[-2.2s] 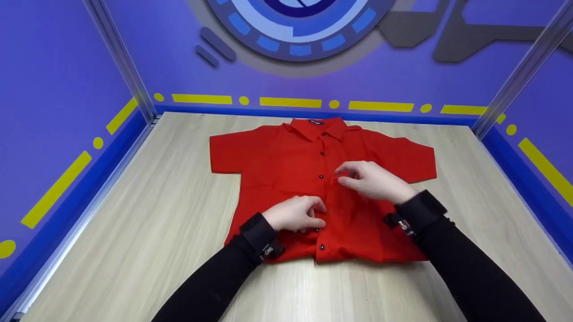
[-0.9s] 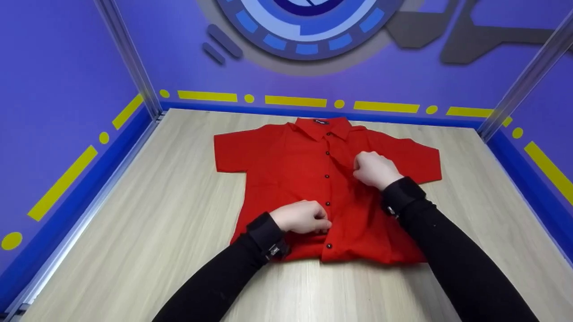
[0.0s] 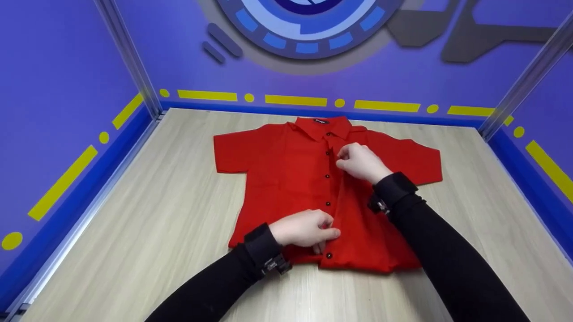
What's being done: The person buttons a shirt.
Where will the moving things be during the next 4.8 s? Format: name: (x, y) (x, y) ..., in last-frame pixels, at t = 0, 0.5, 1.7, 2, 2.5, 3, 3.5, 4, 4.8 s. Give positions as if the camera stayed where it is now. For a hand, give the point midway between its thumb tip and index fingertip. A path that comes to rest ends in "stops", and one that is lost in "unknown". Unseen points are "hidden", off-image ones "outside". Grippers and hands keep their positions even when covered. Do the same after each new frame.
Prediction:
left hand: (334, 241) (329, 258) (337, 245) (335, 246) (336, 246) (337, 248) (275, 167) (250, 176) (269, 195)
right hand: (341, 163) (335, 169) (325, 171) (325, 171) (324, 169) (321, 168) (381, 158) (412, 177) (384, 183)

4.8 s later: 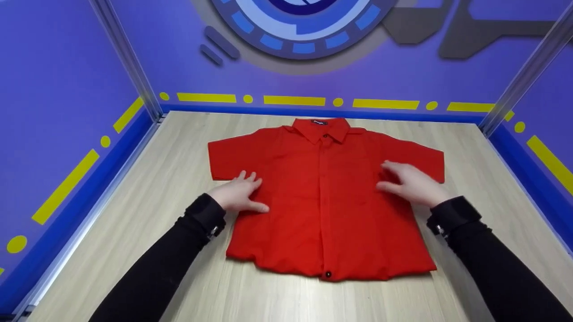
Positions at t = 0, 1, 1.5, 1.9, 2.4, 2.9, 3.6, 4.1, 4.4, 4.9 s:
left hand: (268, 196) (287, 218) (287, 220) (285, 219) (320, 158) (326, 156) (329, 164) (327, 172) (327, 171) (327, 162)
right hand: (383, 181) (366, 209) (335, 150) (318, 169) (334, 163) (338, 164) stops

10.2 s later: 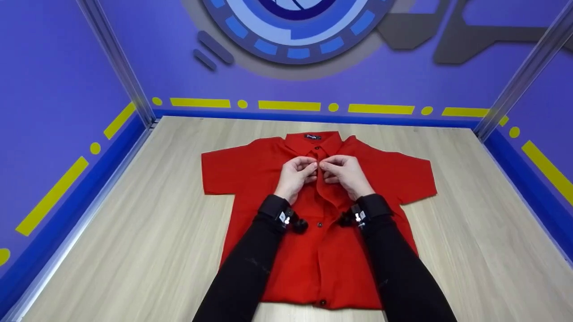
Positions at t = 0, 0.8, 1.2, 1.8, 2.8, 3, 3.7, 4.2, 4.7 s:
left hand: (319, 165) (322, 168) (322, 169) (321, 172) (320, 178) stops

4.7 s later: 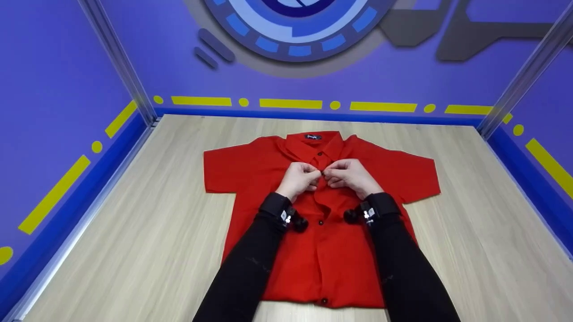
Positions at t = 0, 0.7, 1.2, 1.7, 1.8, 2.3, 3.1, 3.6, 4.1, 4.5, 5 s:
left hand: (322, 178) (324, 178) (324, 177) (320, 169) (319, 168) (320, 169) (318, 168) (319, 168) (321, 171) (323, 193) (321, 196)
right hand: (328, 174) (328, 175) (328, 175) (327, 170) (326, 169) (324, 171) (323, 195) (330, 195) (335, 192) stops

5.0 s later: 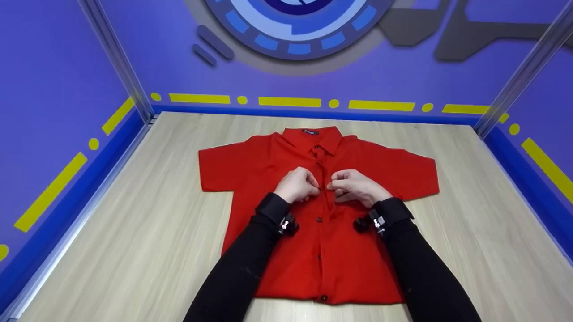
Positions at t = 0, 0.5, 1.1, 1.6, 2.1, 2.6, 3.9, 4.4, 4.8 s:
left hand: (320, 194) (322, 188) stops

